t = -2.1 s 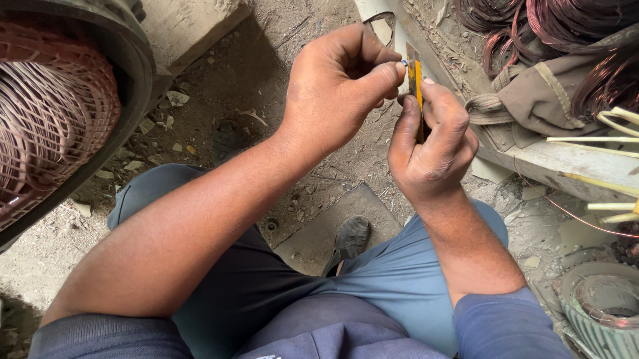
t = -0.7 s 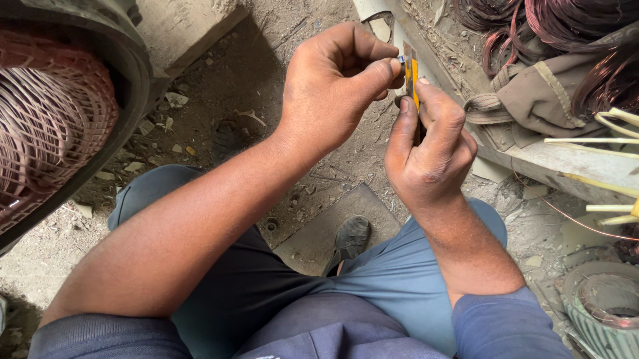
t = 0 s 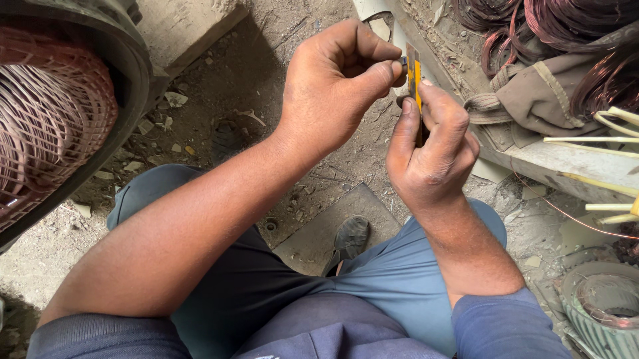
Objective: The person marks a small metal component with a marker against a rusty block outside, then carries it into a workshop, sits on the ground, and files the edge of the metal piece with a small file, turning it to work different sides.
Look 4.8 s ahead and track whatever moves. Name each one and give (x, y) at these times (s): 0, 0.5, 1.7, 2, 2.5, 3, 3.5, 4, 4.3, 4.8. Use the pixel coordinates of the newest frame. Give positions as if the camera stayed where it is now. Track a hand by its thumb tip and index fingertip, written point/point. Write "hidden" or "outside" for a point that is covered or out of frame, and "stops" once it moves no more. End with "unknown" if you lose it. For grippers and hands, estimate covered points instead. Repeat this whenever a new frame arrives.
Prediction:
small metal piece with blue mark: (403, 62) (405, 58) (403, 62) (403, 63) (403, 62) (405, 75) (412, 80) stops
yellow flat hacksaw blade used as file: (415, 80) (417, 80) (414, 83) (413, 85) (415, 87) (415, 91) (422, 91) stops
left hand: (394, 65)/(392, 57) (396, 60)/(396, 54) (395, 66)/(391, 64) (394, 64)/(391, 63) (396, 65)/(391, 66) (398, 76)/(393, 74) (403, 82)/(398, 81) (402, 90)/(395, 69) (404, 88)/(395, 63) (405, 87)/(397, 64)
right hand: (410, 100)/(433, 87) (412, 99)/(432, 86) (409, 103)/(430, 90) (409, 104)/(429, 91) (410, 107)/(430, 95) (409, 111)/(430, 99) (418, 110)/(439, 98) stops

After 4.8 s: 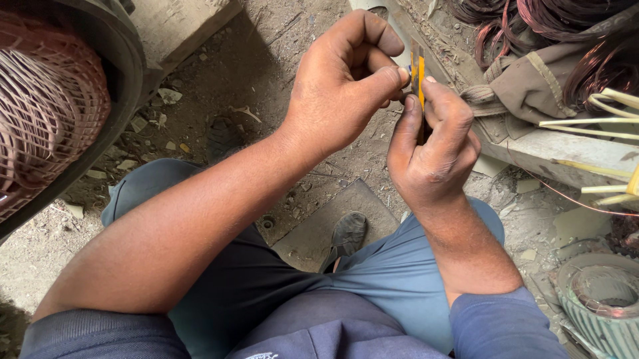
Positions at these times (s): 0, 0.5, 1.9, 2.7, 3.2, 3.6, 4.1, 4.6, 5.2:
small metal piece with blue mark: (408, 70) (408, 63) (404, 62) (399, 41) (434, 92) (440, 135) (437, 150) (443, 157) (453, 161)
yellow flat hacksaw blade used as file: (419, 77) (417, 77) (413, 76) (411, 76) (489, 101) (500, 136) (507, 143) (513, 153) (514, 161)
left hand: (401, 73)/(393, 50) (397, 62)/(394, 45) (391, 60)/(391, 42) (384, 38)/(385, 16) (416, 95)/(420, 63) (421, 138)/(429, 107) (415, 148)/(428, 111) (426, 159)/(436, 120) (439, 165)/(444, 127)
right hand: (415, 98)/(436, 84) (413, 96)/(435, 84) (409, 97)/(430, 83) (408, 104)/(427, 91) (468, 116)/(500, 94) (456, 143)/(510, 118) (457, 150)/(522, 123) (460, 156)/(524, 135) (469, 157)/(530, 143)

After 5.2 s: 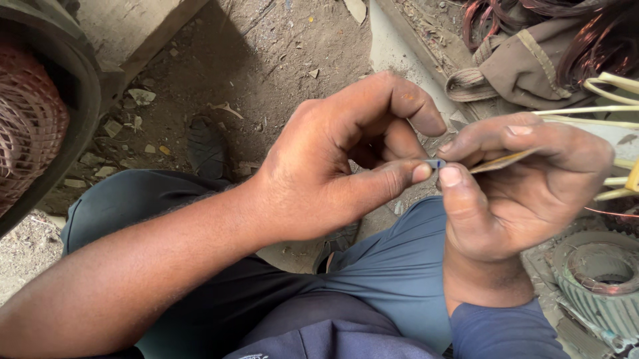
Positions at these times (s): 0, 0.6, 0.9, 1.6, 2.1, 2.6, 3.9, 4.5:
small metal piece with blue mark: (435, 165) (432, 141) (430, 137) (418, 131) (415, 112) (394, 95) (454, 121) (447, 216)
yellow flat hacksaw blade used as file: (502, 162) (483, 134) (484, 129) (453, 129) (487, 88) (440, 97) (496, 147) (474, 246)
left hand: (418, 173)/(422, 129) (424, 151)/(436, 107) (423, 146)/(429, 101) (416, 141)/(428, 90) (401, 120)/(404, 75) (387, 105)/(384, 65) (437, 119)/(450, 93) (435, 211)/(448, 195)
right hand: (453, 158)/(519, 141) (444, 140)/(506, 118) (450, 133)/(508, 117) (427, 132)/(486, 111) (445, 110)/(477, 79) (409, 89)/(409, 96) (463, 126)/(456, 116) (468, 231)/(448, 215)

